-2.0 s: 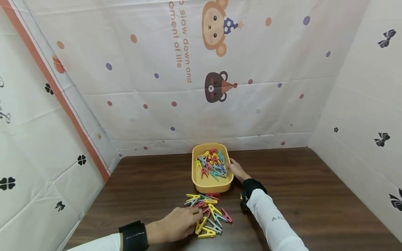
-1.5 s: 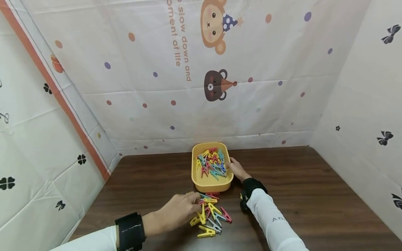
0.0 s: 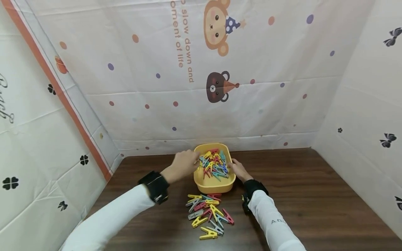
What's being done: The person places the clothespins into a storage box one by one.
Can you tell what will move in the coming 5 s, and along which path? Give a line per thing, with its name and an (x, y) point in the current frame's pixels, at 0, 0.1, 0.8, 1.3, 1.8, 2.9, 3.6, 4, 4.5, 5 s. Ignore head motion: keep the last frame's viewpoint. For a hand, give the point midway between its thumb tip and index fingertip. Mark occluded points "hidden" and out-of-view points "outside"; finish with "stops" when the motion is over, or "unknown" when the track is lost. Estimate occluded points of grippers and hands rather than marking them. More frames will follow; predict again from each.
yellow clothespin: (194, 199) (194, 199) (194, 199) (194, 199) (194, 199) (194, 199) (194, 199) (200, 199) (195, 179) (189, 161)
left hand: (200, 164) (192, 173) (199, 203) (199, 205) (187, 196) (215, 163) unknown

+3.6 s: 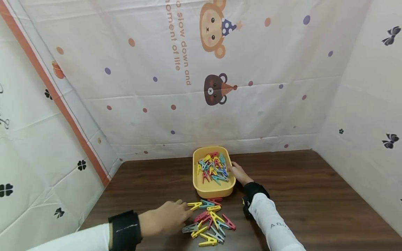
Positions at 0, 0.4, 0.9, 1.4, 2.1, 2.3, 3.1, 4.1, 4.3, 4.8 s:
yellow clothespin: (195, 205) (199, 204) (193, 183) (188, 164) (201, 177) (205, 180) stops
gray clothespin: (190, 228) (190, 228) (190, 228) (190, 228) (190, 228) (190, 228) hidden (195, 204) (196, 175) hidden

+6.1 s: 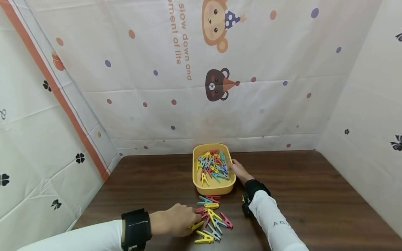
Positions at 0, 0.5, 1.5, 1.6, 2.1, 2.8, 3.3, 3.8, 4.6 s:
yellow clothespin: (205, 238) (205, 238) (205, 238) (205, 238) (205, 238) (205, 237) (202, 232) (200, 205) hidden
left hand: (195, 232) (192, 225) (211, 156) (212, 160) (212, 163) (203, 242) (200, 235) (198, 210) (214, 155)

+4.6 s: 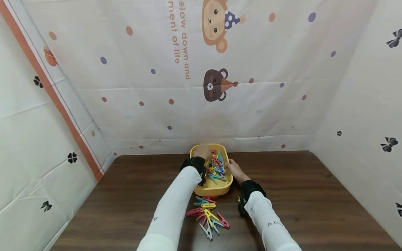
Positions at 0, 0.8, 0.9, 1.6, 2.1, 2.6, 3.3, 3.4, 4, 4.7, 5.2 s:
gray clothespin: (207, 231) (207, 231) (207, 232) (201, 237) (198, 241) hidden hidden hidden hidden hidden hidden
left hand: (211, 155) (208, 213) (213, 244) (209, 250) (203, 243) (208, 212) (211, 154) (212, 154) (212, 163) (205, 227) (202, 222)

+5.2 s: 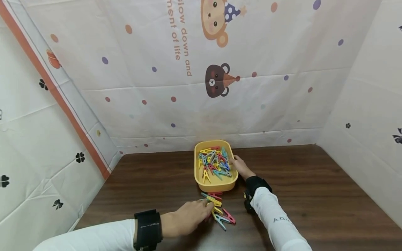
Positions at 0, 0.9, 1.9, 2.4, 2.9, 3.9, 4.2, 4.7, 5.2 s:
yellow clothespin: (217, 211) (217, 211) (217, 211) (217, 211) (210, 205) (217, 206) hidden hidden hidden
left hand: (207, 219) (217, 209) (214, 152) (216, 189) (206, 221) (212, 213) (219, 156) (214, 145) (219, 152)

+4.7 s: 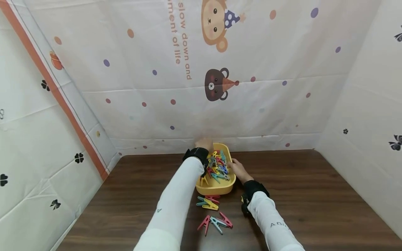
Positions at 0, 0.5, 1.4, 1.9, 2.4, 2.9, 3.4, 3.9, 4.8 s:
red clothespin: (226, 220) (226, 220) (224, 226) (221, 224) (222, 175) hidden hidden hidden hidden
red clothespin: (205, 224) (205, 224) (205, 224) (205, 224) (205, 224) (205, 224) (205, 224) (201, 223) (196, 222)
left hand: (212, 147) (218, 155) (219, 235) (218, 229) (223, 179) (216, 145) (215, 152) (213, 233) (194, 223)

